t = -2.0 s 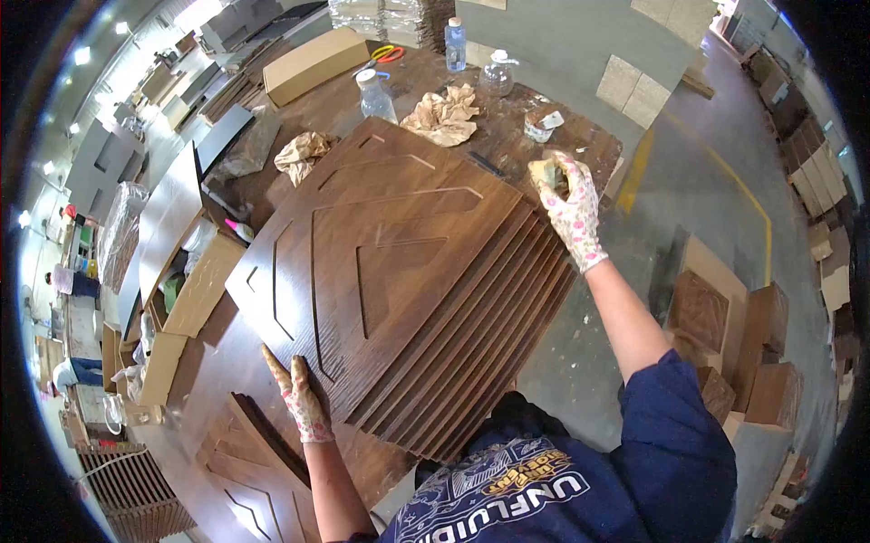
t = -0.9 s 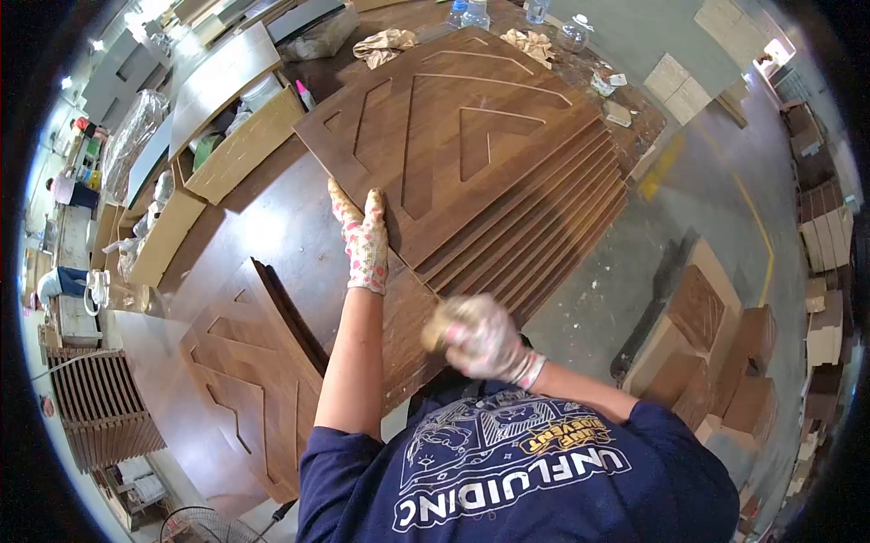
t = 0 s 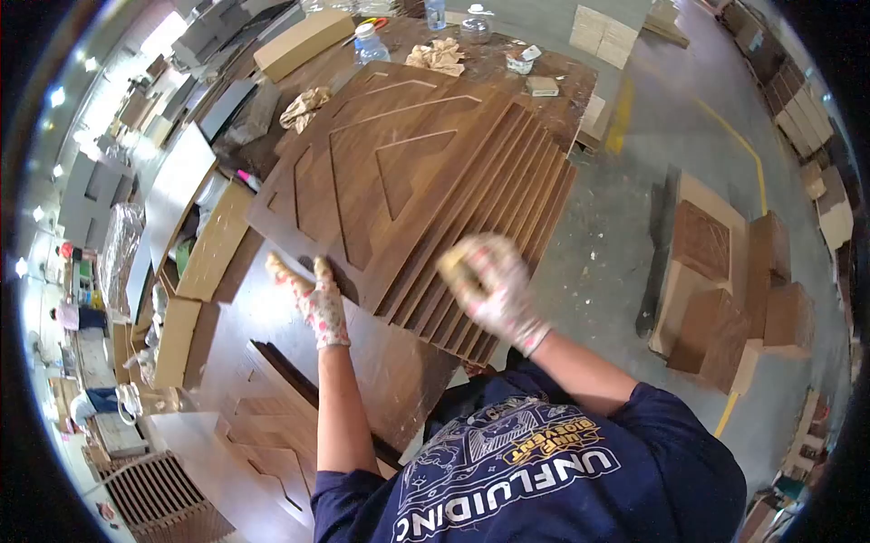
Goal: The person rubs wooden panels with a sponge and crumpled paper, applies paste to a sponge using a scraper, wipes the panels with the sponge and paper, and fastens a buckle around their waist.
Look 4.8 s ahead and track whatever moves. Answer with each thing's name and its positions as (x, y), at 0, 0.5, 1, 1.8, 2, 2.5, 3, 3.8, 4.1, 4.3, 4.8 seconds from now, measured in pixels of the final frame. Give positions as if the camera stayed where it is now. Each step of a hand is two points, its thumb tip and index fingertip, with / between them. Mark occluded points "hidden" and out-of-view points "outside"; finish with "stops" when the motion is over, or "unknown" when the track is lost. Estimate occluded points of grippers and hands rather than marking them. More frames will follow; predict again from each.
yellow stained sponge: (455, 267) (467, 228) (541, 162) (555, 121) (492, 141) (446, 178) (486, 159) (535, 128) (581, 132) (548, 154) (582, 140)
left hand: (317, 259)/(269, 254) (366, 201)/(357, 174) stops
right hand: (452, 276)/(458, 254) (466, 242)/(475, 214) (535, 169)/(547, 147) (558, 121)/(562, 114) (492, 155)/(501, 131) (450, 194)/(447, 168) (480, 178)/(486, 143) (533, 139)/(546, 118) (568, 134)/(581, 123) (540, 162)/(551, 141) (572, 146)/(583, 132)

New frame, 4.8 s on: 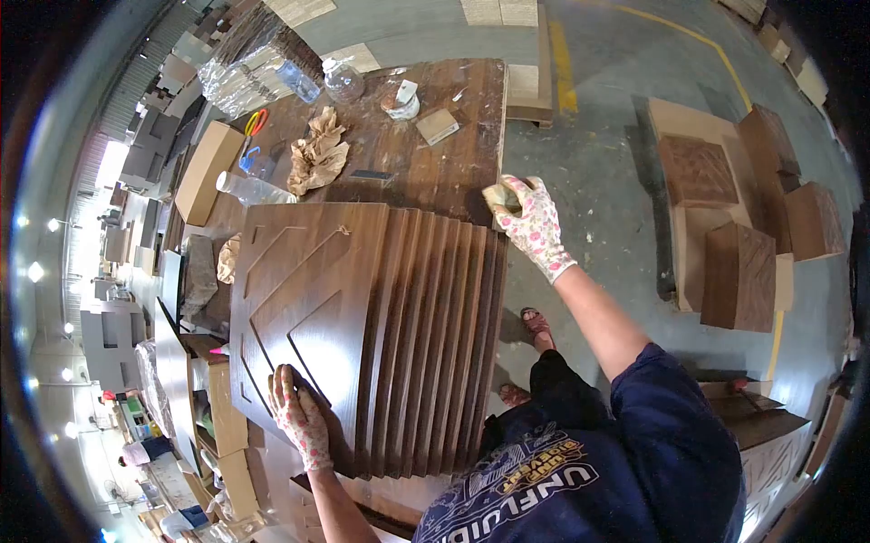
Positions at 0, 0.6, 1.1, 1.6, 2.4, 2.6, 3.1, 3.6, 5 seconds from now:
yellow stained sponge: (499, 198) (515, 227) (475, 344) (495, 275) (493, 229) (476, 305) (495, 296) (480, 435) (438, 476)
left hand: (302, 392)/(285, 368) (300, 389)/(285, 366) (299, 391)/(285, 371) (298, 391)/(284, 371) (299, 393)/(286, 371) (299, 391)/(285, 369) (299, 390)/(286, 369) (300, 390)/(286, 372) (305, 439)/(276, 433)
right hand: (489, 213)/(497, 184) (518, 238)/(514, 211) (479, 353)/(472, 344) (487, 279)/(496, 255) (489, 231)/(494, 220) (473, 322)/(476, 298) (491, 309)/(496, 277) (491, 441)/(472, 438) (449, 481)/(433, 476)

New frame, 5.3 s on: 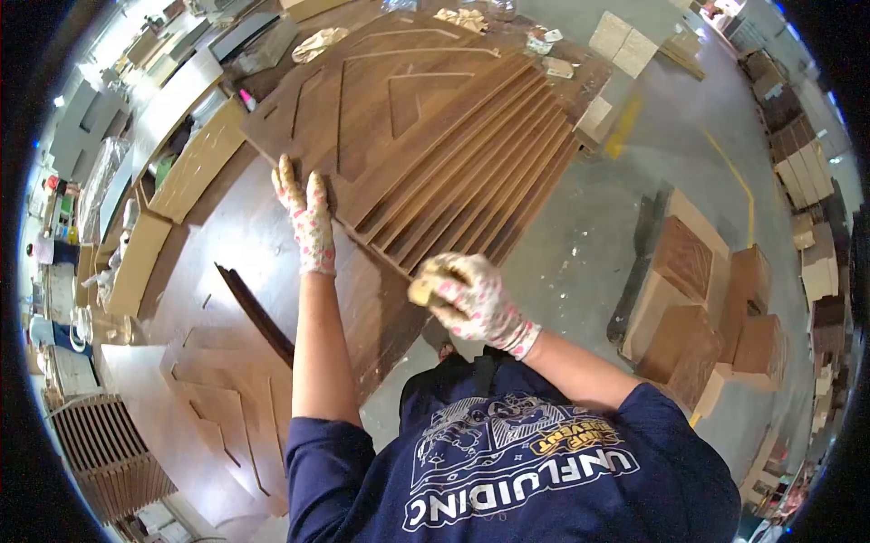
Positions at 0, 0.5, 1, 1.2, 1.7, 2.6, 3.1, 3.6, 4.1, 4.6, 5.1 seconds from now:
yellow stained sponge: (426, 288) (488, 204) (579, 110) (535, 133) (444, 231) (433, 288) (417, 205) (370, 240) (479, 166) (405, 158) (541, 76)
right hand: (436, 308)/(425, 281) (487, 222)/(487, 193) (575, 111)/(586, 97) (530, 137)/(541, 116) (447, 242)/(443, 224) (438, 304)/(426, 275) (403, 235)/(413, 200) (383, 257)/(368, 230) (464, 179)/(471, 151) (409, 166)/(404, 140) (526, 74)/(539, 62)

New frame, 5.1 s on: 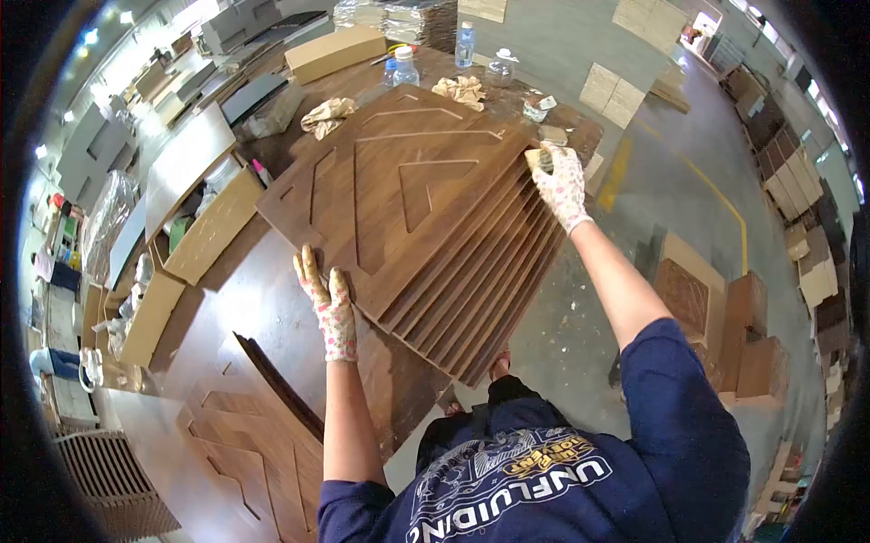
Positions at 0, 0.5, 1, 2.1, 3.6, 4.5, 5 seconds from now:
yellow stained sponge: (540, 159) (530, 170) (575, 119) (515, 108) (533, 92) stops
large crumpled brown paper: (461, 91) (461, 91) (461, 91) (388, 114) (379, 292) (461, 270) (448, 319)
left hand: (335, 269)/(304, 248) (326, 277)/(300, 254) (383, 125)/(365, 98) (397, 86)/(343, 89) (362, 289)/(342, 285) (456, 279)/(421, 291) (458, 320)/(435, 338)
right hand: (527, 160)/(538, 146) (534, 182)/(534, 156) (577, 124)/(579, 111) (515, 115)/(512, 96) (441, 142)/(420, 133) (447, 125)/(432, 122) (448, 129)/(433, 128)

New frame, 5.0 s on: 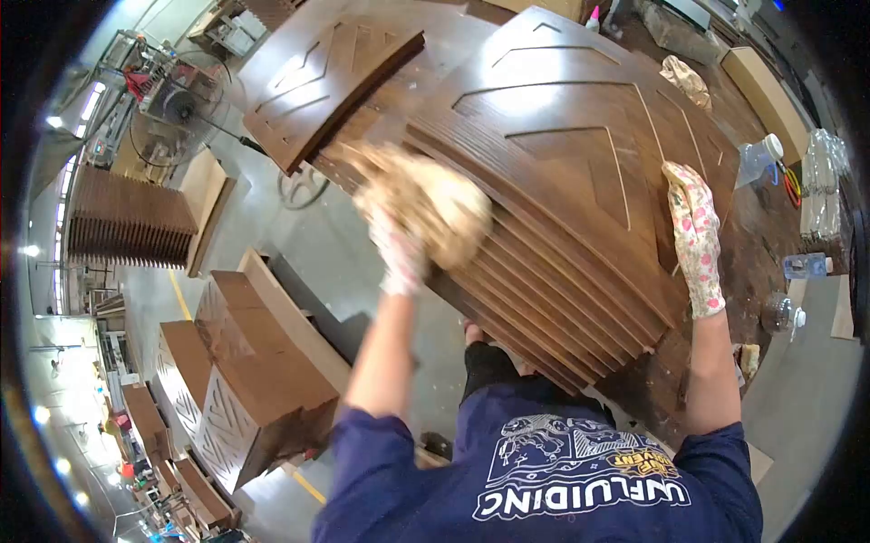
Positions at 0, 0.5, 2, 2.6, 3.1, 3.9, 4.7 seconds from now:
large crumpled brown paper: (430, 204) (502, 296) (608, 285) (535, 264) stops
large stack of grooved wooden panels: (555, 170) (555, 170) (555, 170) (555, 170) (578, 185) (538, 234) (546, 232)
left hand: (428, 214)/(408, 190) (451, 285)/(462, 265) (598, 319)/(582, 240) (551, 72)/(563, 45) (637, 62)/(598, 57) (609, 105)/(573, 102) (408, 133)/(427, 143)
right hand: (674, 193)/(670, 169) (672, 192)/(669, 168) (668, 196)/(666, 175) (719, 164)/(713, 150) (658, 83)/(663, 110) (645, 131)/(638, 126) (699, 258)/(689, 236)

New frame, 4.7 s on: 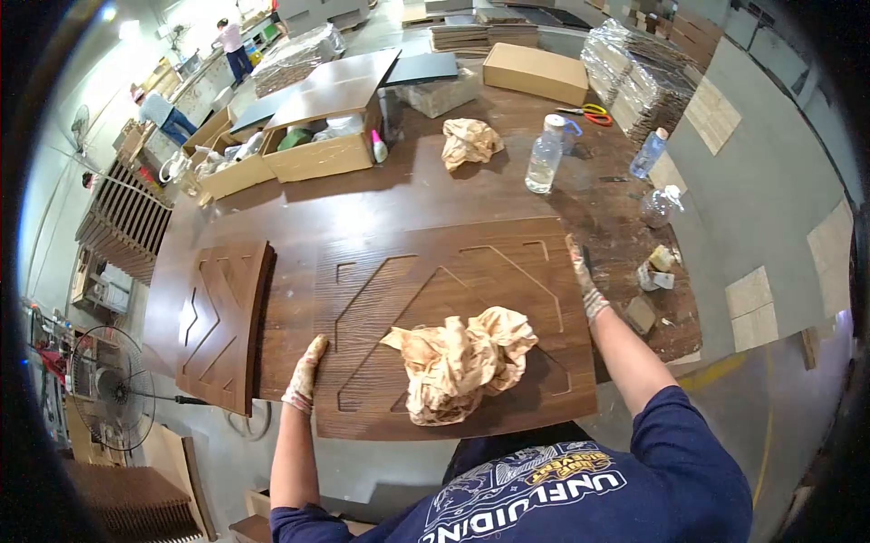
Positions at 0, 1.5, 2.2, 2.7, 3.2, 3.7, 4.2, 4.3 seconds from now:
left hand: (318, 338)/(334, 334) (549, 431)/(502, 436) (582, 411)/(511, 445) (575, 418)/(510, 448) stops
right hand: (567, 247)/(549, 240) (571, 231)/(555, 228) (573, 237)/(563, 232) (572, 235)/(563, 232) (570, 233)/(563, 233) (572, 235)/(567, 234) (570, 229)/(561, 225) (569, 222)/(556, 215)

